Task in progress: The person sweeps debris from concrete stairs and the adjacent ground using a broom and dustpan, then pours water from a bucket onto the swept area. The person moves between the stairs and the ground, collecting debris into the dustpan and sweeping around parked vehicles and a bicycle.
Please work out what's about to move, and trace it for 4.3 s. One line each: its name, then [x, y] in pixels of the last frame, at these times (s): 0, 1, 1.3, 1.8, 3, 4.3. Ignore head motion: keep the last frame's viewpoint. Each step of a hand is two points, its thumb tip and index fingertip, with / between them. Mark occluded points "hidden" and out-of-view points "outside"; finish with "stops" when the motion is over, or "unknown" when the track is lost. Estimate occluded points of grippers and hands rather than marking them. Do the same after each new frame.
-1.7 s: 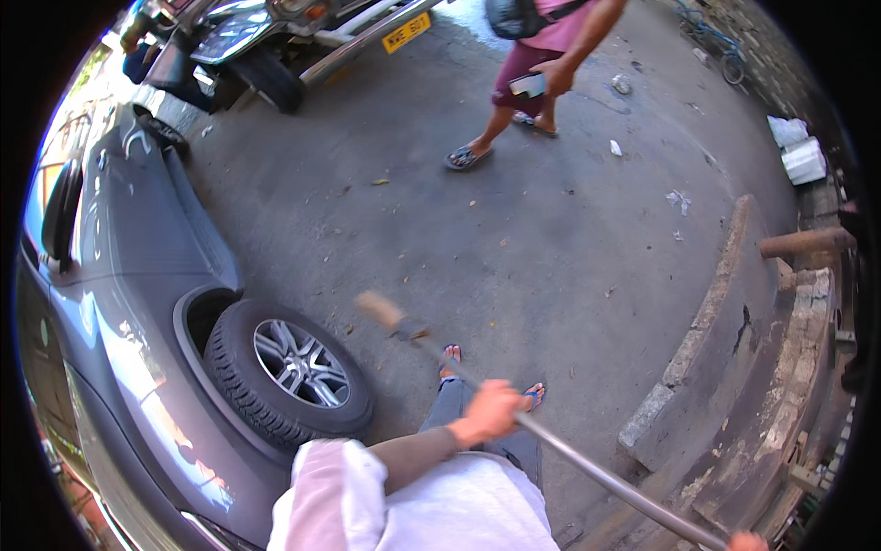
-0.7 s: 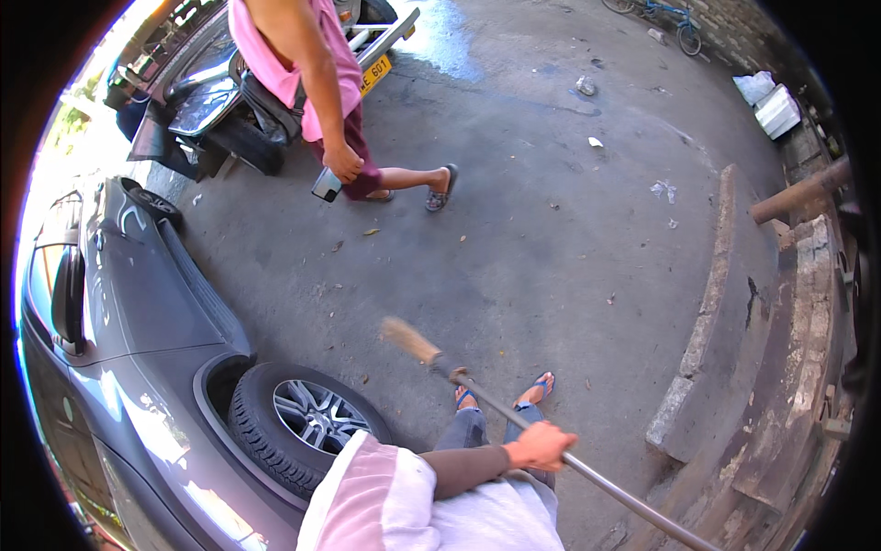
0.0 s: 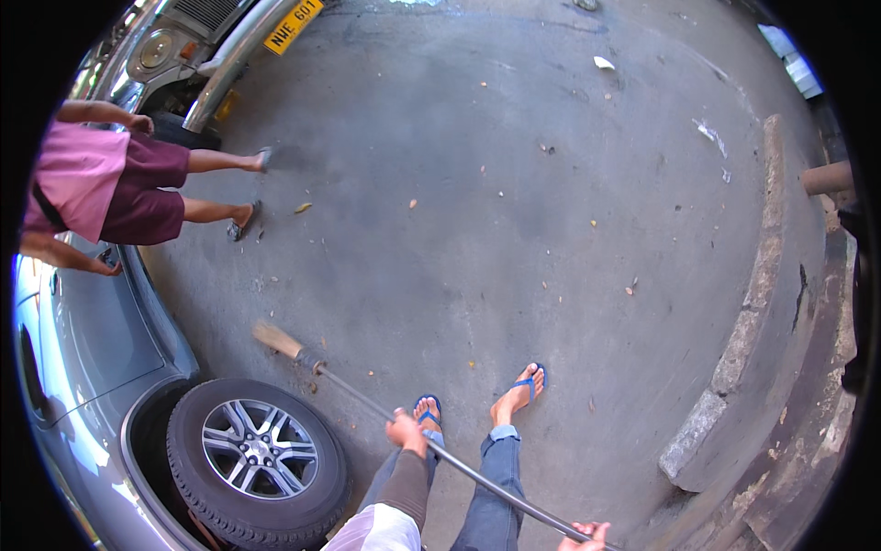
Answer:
long-handled stick broom: [385, 415] [378, 390] [401, 381] [608, 213] [497, 81] hidden
left hand: [401, 413]/[401, 415] [440, 411]/[428, 416] [386, 364]/[373, 373] [637, 293]/[609, 270] [582, 150]/[542, 140] outside
right hand: [610, 528]/[598, 531] [576, 527]/[593, 515] [510, 429]/[533, 430] [627, 512]/[627, 518] [686, 248]/[696, 278] unknown

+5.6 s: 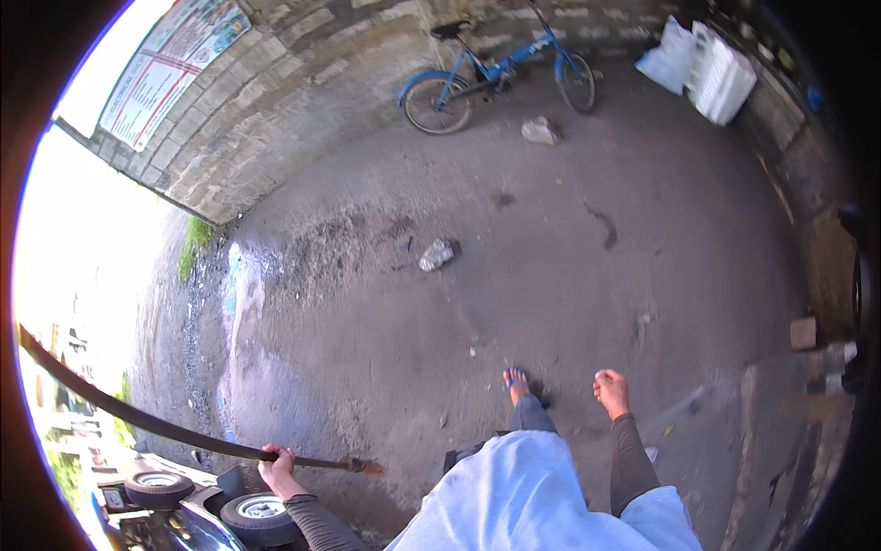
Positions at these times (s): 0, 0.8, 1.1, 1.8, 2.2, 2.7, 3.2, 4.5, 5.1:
long-handled stick broom: [213, 445] [189, 294] [200, 240] [450, 67] [378, 358] [355, 510] [325, 509] [405, 325] [335, 309]
left hand: [264, 448]/[266, 445] [227, 320]/[232, 319] [238, 264]/[237, 258] [378, 167]/[377, 170] [448, 279]/[446, 273] [392, 483]/[409, 512] [297, 477]/[298, 478] [371, 296]/[373, 302] [304, 272]/[305, 272]
right hand: [597, 374]/[595, 377] [442, 221]/[444, 226] [471, 292]/[477, 296] [399, 150]/[413, 148] [387, 357]/[398, 388] [249, 543]/[236, 532] [169, 355]/[168, 335] [225, 277]/[218, 261] [232, 178]/[234, 166]

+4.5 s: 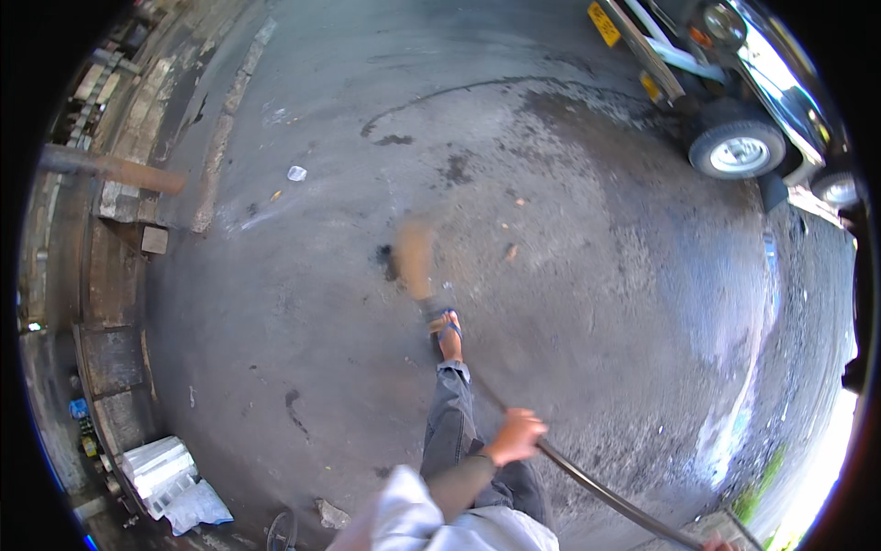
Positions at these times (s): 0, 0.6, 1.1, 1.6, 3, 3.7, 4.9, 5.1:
long-handled stick broom: [496, 402] [593, 439] [452, 532] [518, 485] [509, 181] [372, 212] [364, 135] [485, 52]
left hand: [536, 447]/[536, 439] [614, 496]/[613, 496] outside/[481, 544] outside [537, 216]/[539, 215] [422, 213]/[420, 208] [404, 123]/[408, 115] [495, 50]/[493, 53]
right hand: [709, 533]/outside outside outside outside [644, 395]/[646, 430] [683, 328]/[693, 360] [697, 197]/[711, 229] [646, 228]/[657, 248]

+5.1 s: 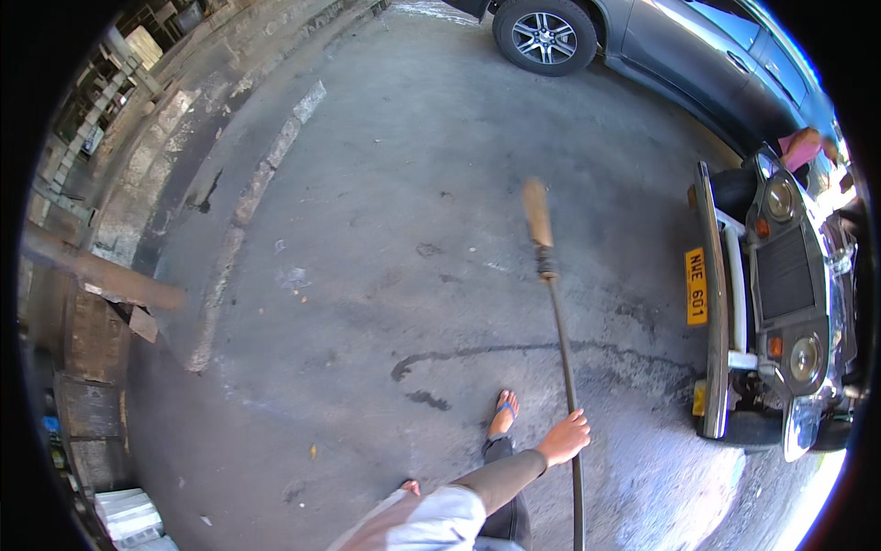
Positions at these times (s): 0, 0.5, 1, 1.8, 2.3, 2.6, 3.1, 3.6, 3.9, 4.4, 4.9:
long-handled stick broom: [569, 382] [423, 473] [508, 359] [393, 327] [522, 204] [578, 179] [505, 242] [596, 135] [582, 136] [501, 146] [590, 132]
left hand: [580, 444]/[576, 446] [407, 481]/[405, 473] [559, 418]/[561, 413] [445, 370]/[441, 360] [585, 235]/[587, 233] [603, 207]/[606, 204] [485, 283]/[481, 282] [613, 148]/[614, 150] [590, 154]/[591, 156] [477, 180]/[481, 185] [622, 145]/[621, 145]
right hand: outside [591, 480]/[609, 493] outside [658, 338]/[675, 354] [742, 384]/[742, 412] [748, 294]/[757, 326] [675, 211]/[688, 225] [696, 287]/[707, 302] [655, 219]/[658, 245] [643, 136]/[660, 145] [745, 229]/[751, 264]

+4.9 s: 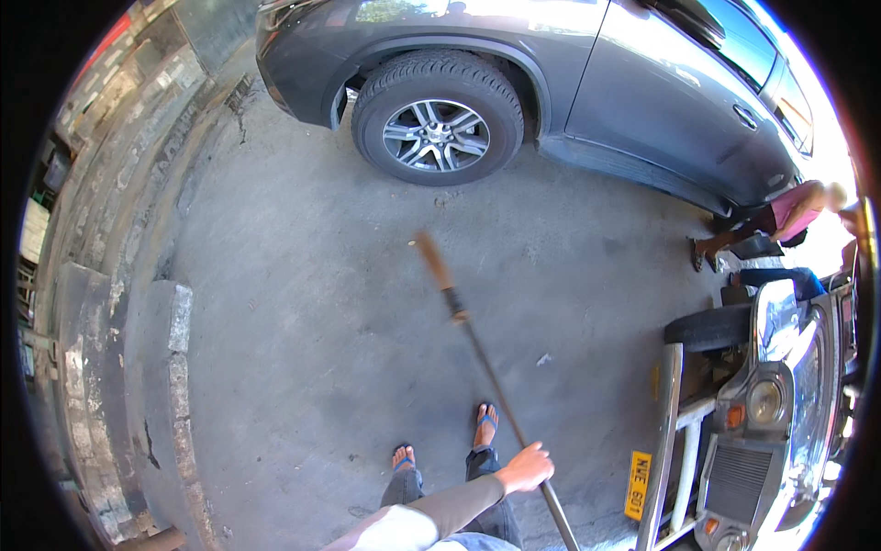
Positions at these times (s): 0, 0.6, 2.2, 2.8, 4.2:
long-handled stick broom: [505, 410] [445, 392] [318, 367] [281, 520] outside
left hand: [540, 478]/[540, 478] [459, 416]/[466, 412] [357, 402]/[358, 401] [333, 532]/[333, 534] outside
right hand: outside [633, 463]/[642, 483] [506, 525]/[531, 541] [467, 547]/outside outside

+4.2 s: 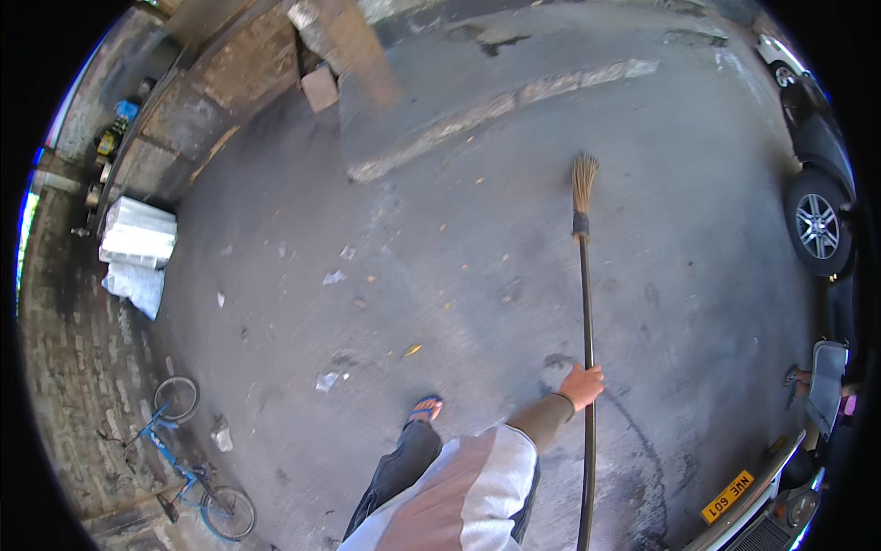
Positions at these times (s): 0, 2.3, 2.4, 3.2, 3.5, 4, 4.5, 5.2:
long-handled stick broom: [588, 344] [284, 468] [271, 466] outside outside outside outside outside
left hand: [593, 396]/[591, 398] [301, 515]/[296, 514] [280, 496]/[275, 495] outside outside outside outside outside

